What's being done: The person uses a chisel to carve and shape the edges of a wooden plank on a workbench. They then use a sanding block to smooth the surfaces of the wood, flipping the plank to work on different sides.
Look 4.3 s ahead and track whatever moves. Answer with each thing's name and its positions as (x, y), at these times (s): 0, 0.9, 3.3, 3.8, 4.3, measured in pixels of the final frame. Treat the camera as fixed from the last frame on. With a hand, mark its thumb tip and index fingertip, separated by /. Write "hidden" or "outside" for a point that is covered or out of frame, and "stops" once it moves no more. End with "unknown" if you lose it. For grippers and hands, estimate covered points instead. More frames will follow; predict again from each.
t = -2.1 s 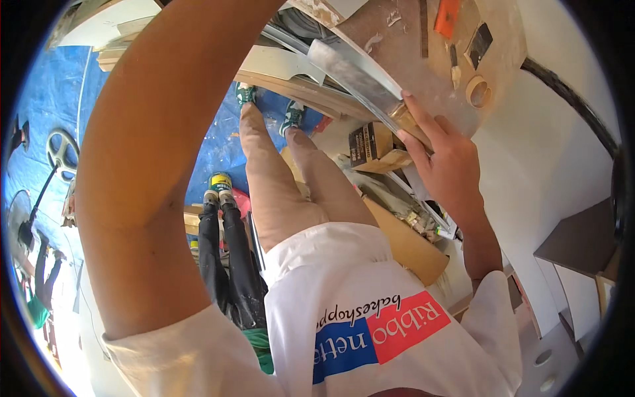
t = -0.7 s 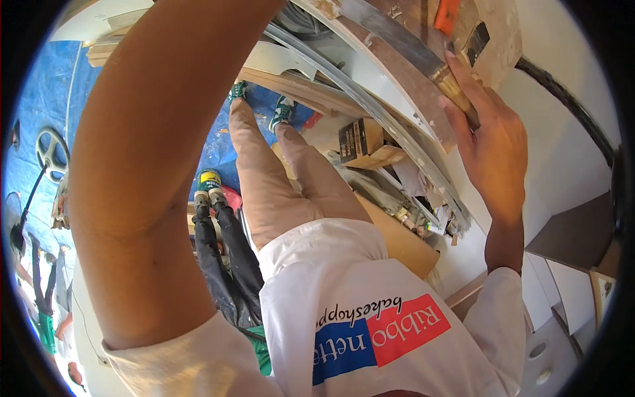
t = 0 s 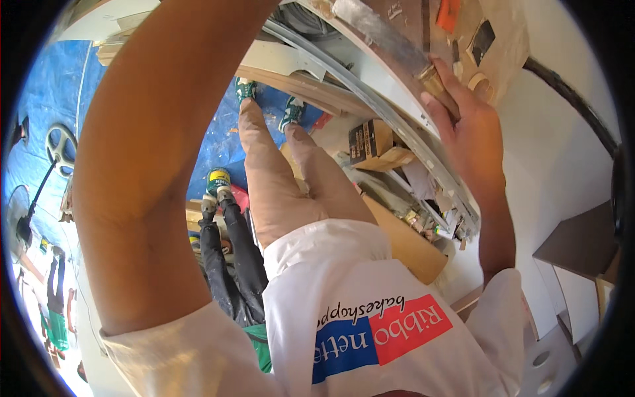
wide metal blade with wooden handle: (402, 52) (397, 60) (385, 68) (385, 69) (381, 72)
right hand: (431, 93)/(435, 55) (424, 111)/(430, 67) (393, 110)/(406, 74) (390, 105)/(403, 69) (395, 128)/(409, 91)

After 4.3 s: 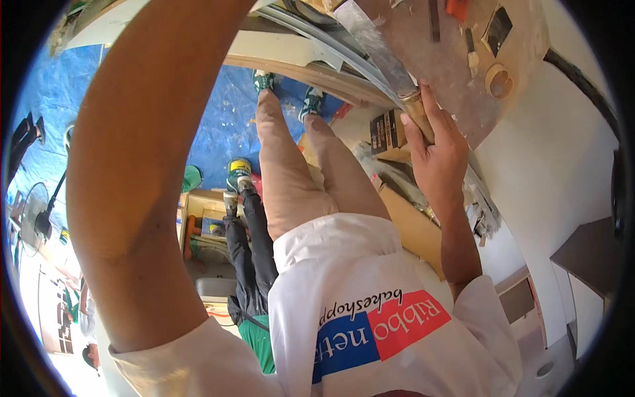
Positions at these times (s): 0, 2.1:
wide metal blade with wooden handle: (389, 66) (374, 62)
right hand: (405, 124)/(419, 85) (384, 114)/(402, 76)

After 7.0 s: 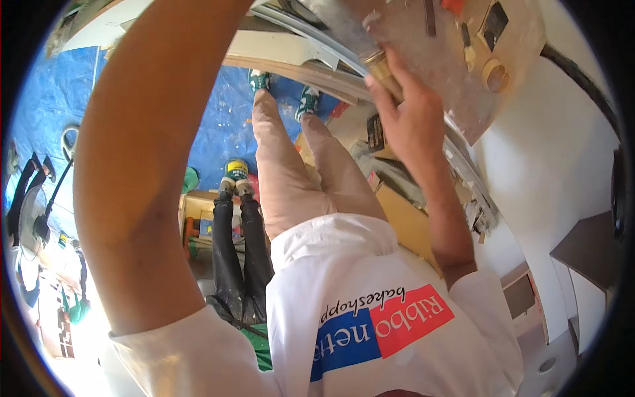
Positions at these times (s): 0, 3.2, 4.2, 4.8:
wide metal blade with wooden handle: (355, 36) (368, 36) (374, 52) (378, 53)
right hand: (377, 87)/(387, 52) (380, 93)/(395, 55) (388, 105)/(404, 67) (389, 102)/(405, 66)

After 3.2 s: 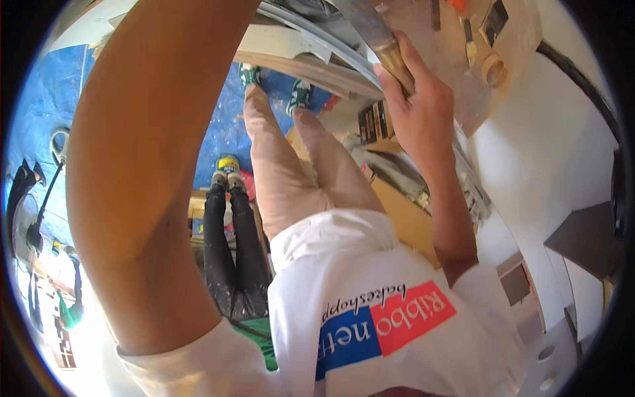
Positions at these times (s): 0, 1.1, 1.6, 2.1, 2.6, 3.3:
wide metal blade with wooden handle: (370, 28) (376, 44) (380, 45) (375, 43) (355, 37) (376, 46)
right hand: (383, 86)/(398, 48) (390, 98)/(406, 60) (391, 95)/(407, 59) (389, 92)/(405, 57) (367, 96)/(383, 59) (390, 98)/(406, 59)

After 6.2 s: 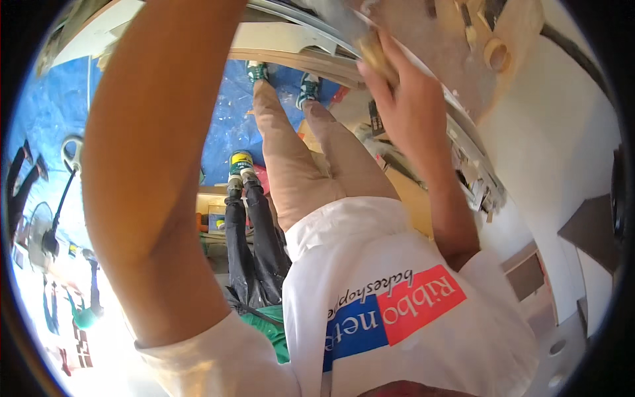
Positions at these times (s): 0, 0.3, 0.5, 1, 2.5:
wide metal blade with wooden handle: (349, 25) (370, 42) (375, 39) (375, 42) (357, 37)
right hand: (365, 71)/(376, 28) (394, 99)/(404, 57) (405, 89)/(414, 54) (396, 89)/(408, 60) (377, 79)/(388, 54)

